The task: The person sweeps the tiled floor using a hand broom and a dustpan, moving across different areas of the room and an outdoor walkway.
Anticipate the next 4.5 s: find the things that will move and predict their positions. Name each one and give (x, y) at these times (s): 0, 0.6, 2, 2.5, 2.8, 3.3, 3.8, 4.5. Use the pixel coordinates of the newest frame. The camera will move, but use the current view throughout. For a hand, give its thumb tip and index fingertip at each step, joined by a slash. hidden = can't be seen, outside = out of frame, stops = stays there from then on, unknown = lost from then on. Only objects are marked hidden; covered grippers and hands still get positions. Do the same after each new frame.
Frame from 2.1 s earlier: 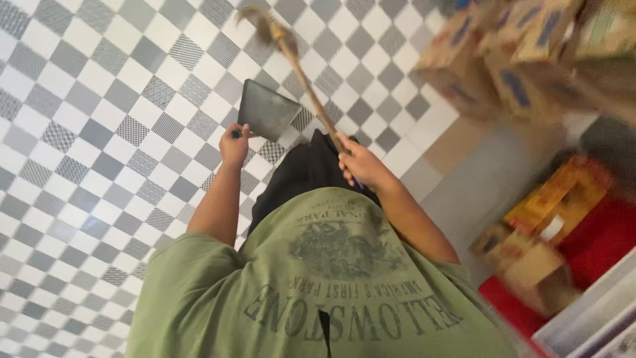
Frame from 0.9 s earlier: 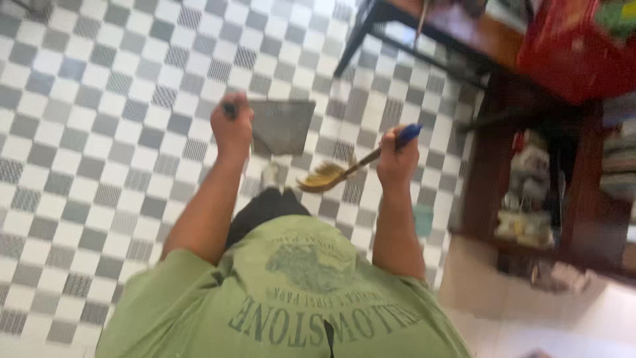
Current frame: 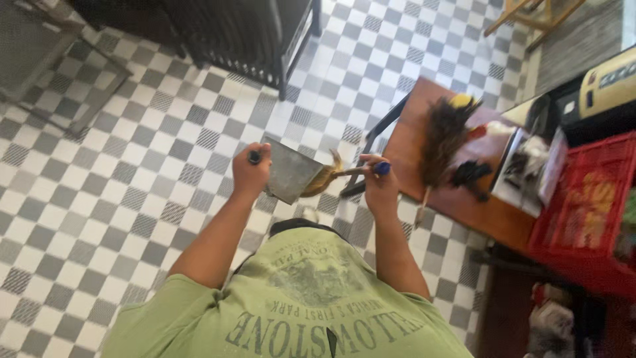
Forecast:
straw broom with blue-tipped handle: (343, 173) (384, 24) outside outside outside outside outside outside
gray long-handled dustpan: (289, 172) (346, 2) outside outside outside outside outside outside
left hand: (269, 145)/(268, 157) outside outside outside outside outside outside outside
right hand: (366, 168)/(369, 164) (398, 38)/(402, 29) outside outside outside outside outside outside

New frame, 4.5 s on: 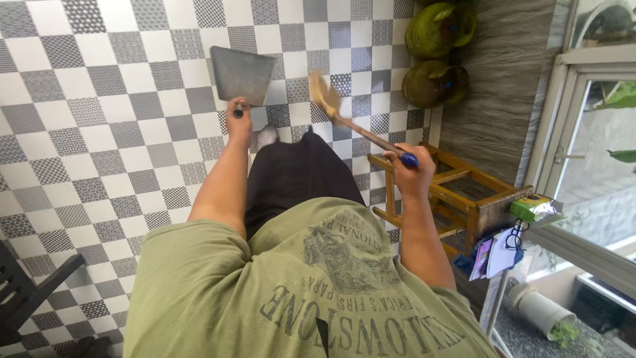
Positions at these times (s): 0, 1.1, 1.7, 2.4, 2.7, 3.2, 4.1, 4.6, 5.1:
straw broom with blue-tipped handle: (353, 126) (401, 81) (462, 31) outside outside outside outside outside outside
gray long-handled dustpan: (241, 78) (223, 71) stops
left hand: (247, 96)/(246, 97) (396, 55)/(385, 43) outside outside outside outside outside outside outside
right hand: (384, 153)/(399, 144) (428, 127)/(423, 127) (453, 63)/(453, 68) outside outside outside outside outside outside

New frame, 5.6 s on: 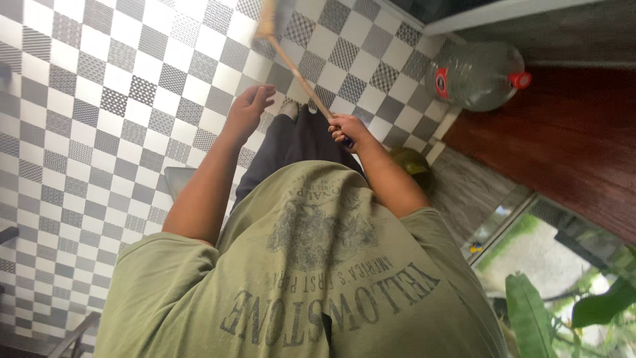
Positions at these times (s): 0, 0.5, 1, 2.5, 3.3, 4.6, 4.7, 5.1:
straw broom with blue-tipped handle: (294, 70) (315, 113) (343, 139) (389, 100) (258, 20) outside (196, 13) (153, 49)
left hand: (263, 89)/(272, 88) (262, 111)/(268, 102) (294, 135)/(297, 120) (219, 83)/(225, 73) (60, 11)/(80, 9) (10, 89)/(34, 78) (25, 100)/(40, 88) (35, 169)/(48, 154)
right hand: (332, 122)/(330, 121) (365, 144)/(373, 150) (389, 162)/(395, 165) (375, 127)/(373, 129) (312, 77)/(313, 79) outside (257, 9)/(263, 14) (197, 50)/(199, 52)

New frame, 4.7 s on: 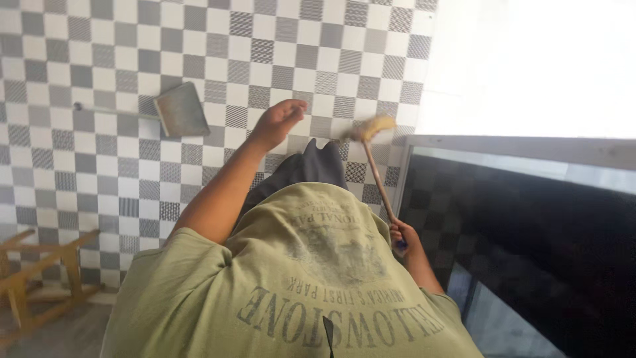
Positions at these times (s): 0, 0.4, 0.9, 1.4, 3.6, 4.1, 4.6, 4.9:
straw broom with blue-tipped handle: (374, 166) (339, 134) (340, 140) (342, 226) (384, 71) (324, 108) (381, 74) (413, 57)
left hand: (301, 110)/(307, 105) (243, 114)/(251, 108) (248, 89)/(256, 86) (292, 94)/(300, 97) (297, 94)/(300, 93) (315, 86)/(315, 84) (330, 68)/(327, 69) (321, 25)/(319, 30)
right hand: (391, 210)/(391, 216) (350, 168)/(349, 169) (358, 192)/(357, 195) (334, 235)/(331, 235) (431, 106)/(428, 105) (377, 128)/(380, 130) (431, 111)/(423, 105) (437, 100)/(438, 105)

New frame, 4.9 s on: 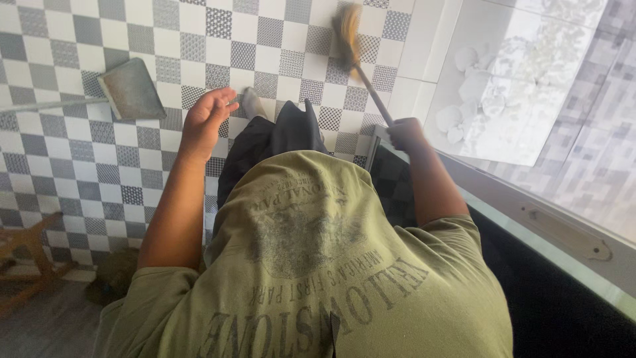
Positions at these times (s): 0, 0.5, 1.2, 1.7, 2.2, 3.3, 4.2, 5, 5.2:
straw broom with blue-tipped handle: (366, 80) (207, 31) outside outside outside outside outside outside outside
left hand: (222, 99)/(230, 90) (138, 23)/(157, 21) outside outside outside unknown
right hand: (387, 130)/(388, 134) (256, 96)/(254, 89) (294, 57)/(296, 56) outside outside outside outside outside outside

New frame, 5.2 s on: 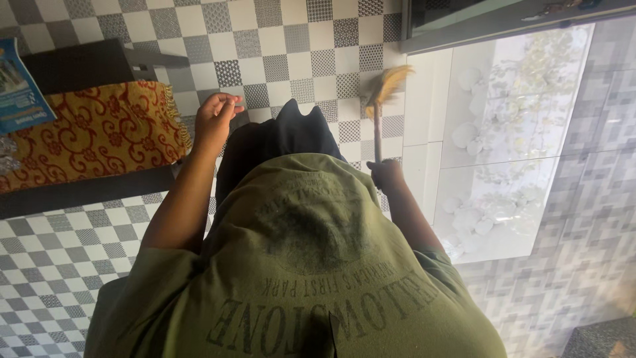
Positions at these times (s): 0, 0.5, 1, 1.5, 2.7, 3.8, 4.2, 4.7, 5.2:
straw broom with blue-tipped handle: (378, 121) outside outside outside outside outside outside outside outside
left hand: (230, 99)/(236, 99) outside outside outside outside outside outside outside outside
right hand: (371, 164)/(374, 173) (299, 20)/(299, 27) (301, 3)/(303, 5) outside outside outside outside outside outside

